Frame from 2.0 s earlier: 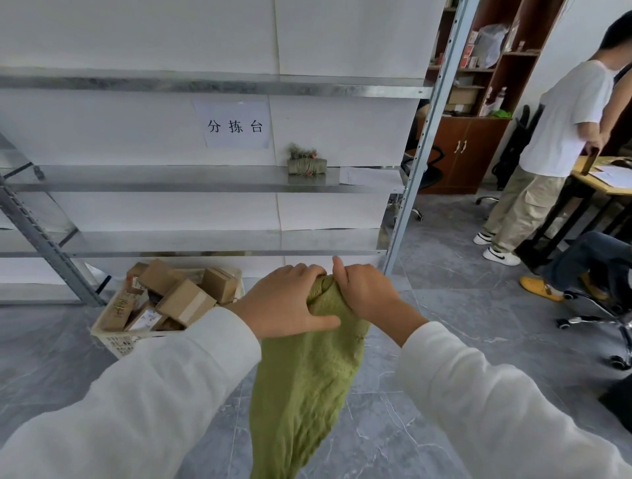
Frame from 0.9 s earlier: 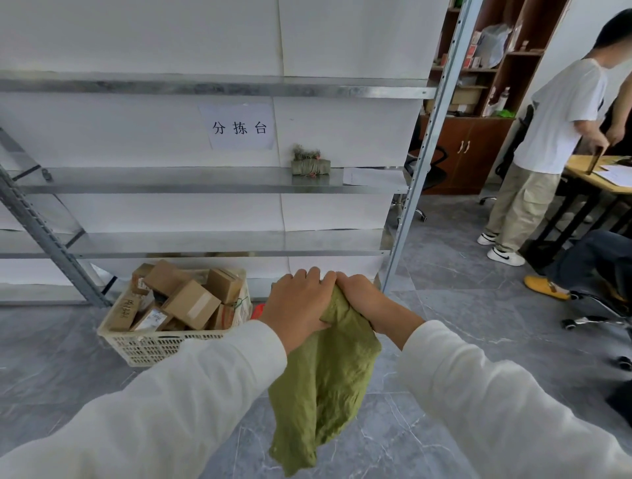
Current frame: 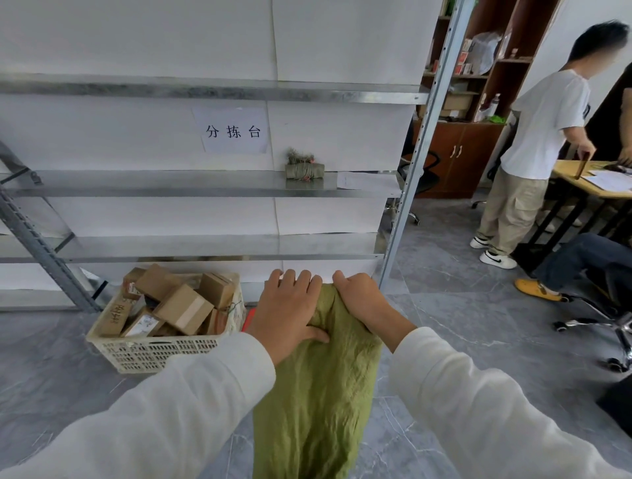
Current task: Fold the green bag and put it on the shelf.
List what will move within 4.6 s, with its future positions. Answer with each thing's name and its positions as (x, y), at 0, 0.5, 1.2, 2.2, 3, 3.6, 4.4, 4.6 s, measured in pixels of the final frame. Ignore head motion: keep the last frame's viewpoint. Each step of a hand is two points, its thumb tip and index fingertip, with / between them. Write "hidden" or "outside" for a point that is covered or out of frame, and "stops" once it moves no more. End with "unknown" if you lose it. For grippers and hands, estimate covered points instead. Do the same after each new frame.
green woven bag: (318, 383) (296, 363) (320, 387) (322, 386) (281, 382) (292, 371) (279, 397) (279, 387)
left hand: (332, 332)/(314, 279) (311, 318)/(299, 297) (314, 333)/(316, 284) (330, 347)/(313, 292) (288, 347)/(286, 314) (284, 333)/(283, 307) (299, 368)/(308, 299) (290, 357)/(299, 310)
right hand: (337, 273)/(348, 294) (319, 279)/(322, 297) (316, 283)/(327, 303) (311, 289)/(329, 315) (297, 344)/(294, 305) (291, 354)/(297, 297) (293, 346)/(288, 324) (281, 355)/(281, 329)

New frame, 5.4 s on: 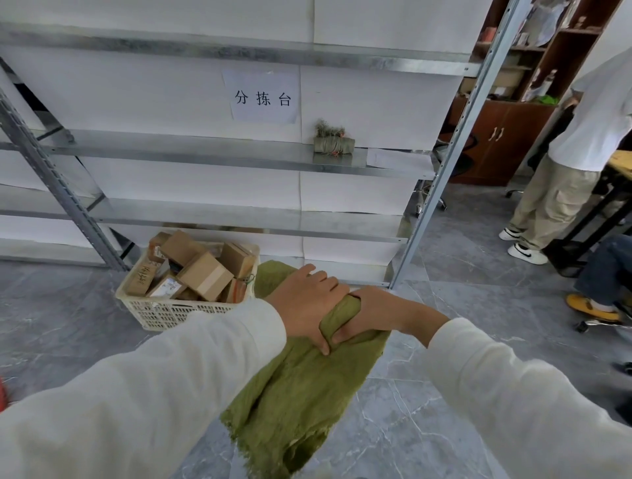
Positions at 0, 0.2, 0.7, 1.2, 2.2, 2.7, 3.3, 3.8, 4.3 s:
green woven bag: (301, 370) (305, 362) (318, 360) (290, 350) (305, 329) (318, 334) (319, 324) (337, 320) (307, 327)
left hand: (332, 354)/(345, 290) (333, 338)/(340, 294) (332, 348)/(343, 280) (322, 313)/(315, 281) (317, 302)/(320, 265) (329, 332)/(347, 246) (339, 307)/(342, 270) (333, 319)/(351, 259) (331, 318)/(330, 278)
right hand: (331, 338)/(330, 315) (324, 341)/(329, 294) (340, 330)/(343, 289) (321, 336)/(326, 264) (318, 322)/(326, 246) (334, 303)/(344, 262) (351, 295)/(343, 244) (351, 318)/(348, 290) (333, 309)/(326, 258)

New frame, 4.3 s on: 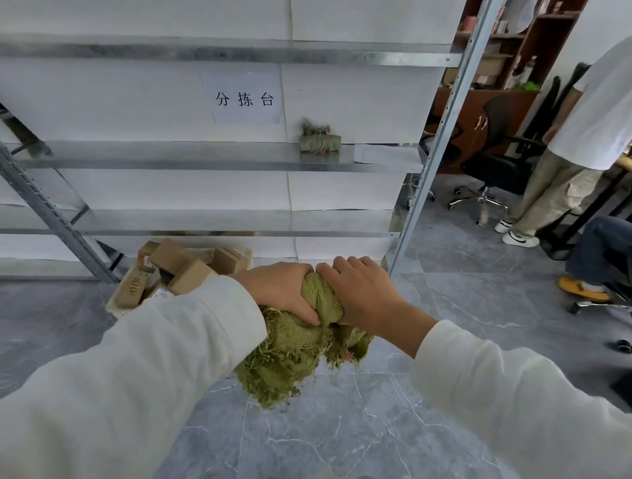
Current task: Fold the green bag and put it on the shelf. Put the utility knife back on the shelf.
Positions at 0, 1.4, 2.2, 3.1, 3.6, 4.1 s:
green woven bag: (301, 334) (327, 248) (325, 154) (316, 149) (316, 141) (316, 144)
left hand: (325, 324)/(321, 282) (337, 237)/(343, 230) (335, 142)/(331, 139) (315, 145)/(310, 136) (314, 147)/(305, 125) (308, 138)/(302, 123)
right hand: (327, 314)/(317, 262) (347, 251)/(334, 219) (340, 156)/(336, 135) (320, 147)/(322, 134) (319, 153)/(324, 120) (315, 137)/(325, 119)

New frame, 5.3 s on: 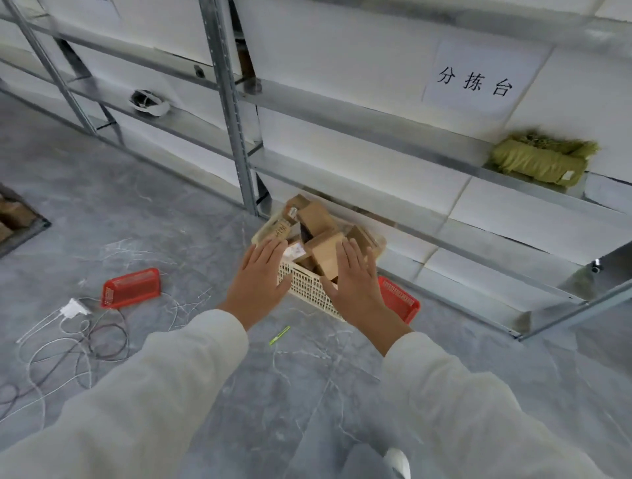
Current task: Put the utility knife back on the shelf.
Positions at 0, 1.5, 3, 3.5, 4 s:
lime green utility knife: (279, 335) (279, 335) (305, 110) (323, 89) (375, 86)
left hand: (291, 272)/(284, 239) (265, 323)/(268, 314) (274, 117)/(279, 94) (287, 83)/(291, 65) (345, 70)/(348, 53)
right hand: (321, 273)/(340, 239) (277, 331)/(282, 333) (299, 120)/(298, 124) (320, 90)/(322, 93) (374, 92)/(377, 92)

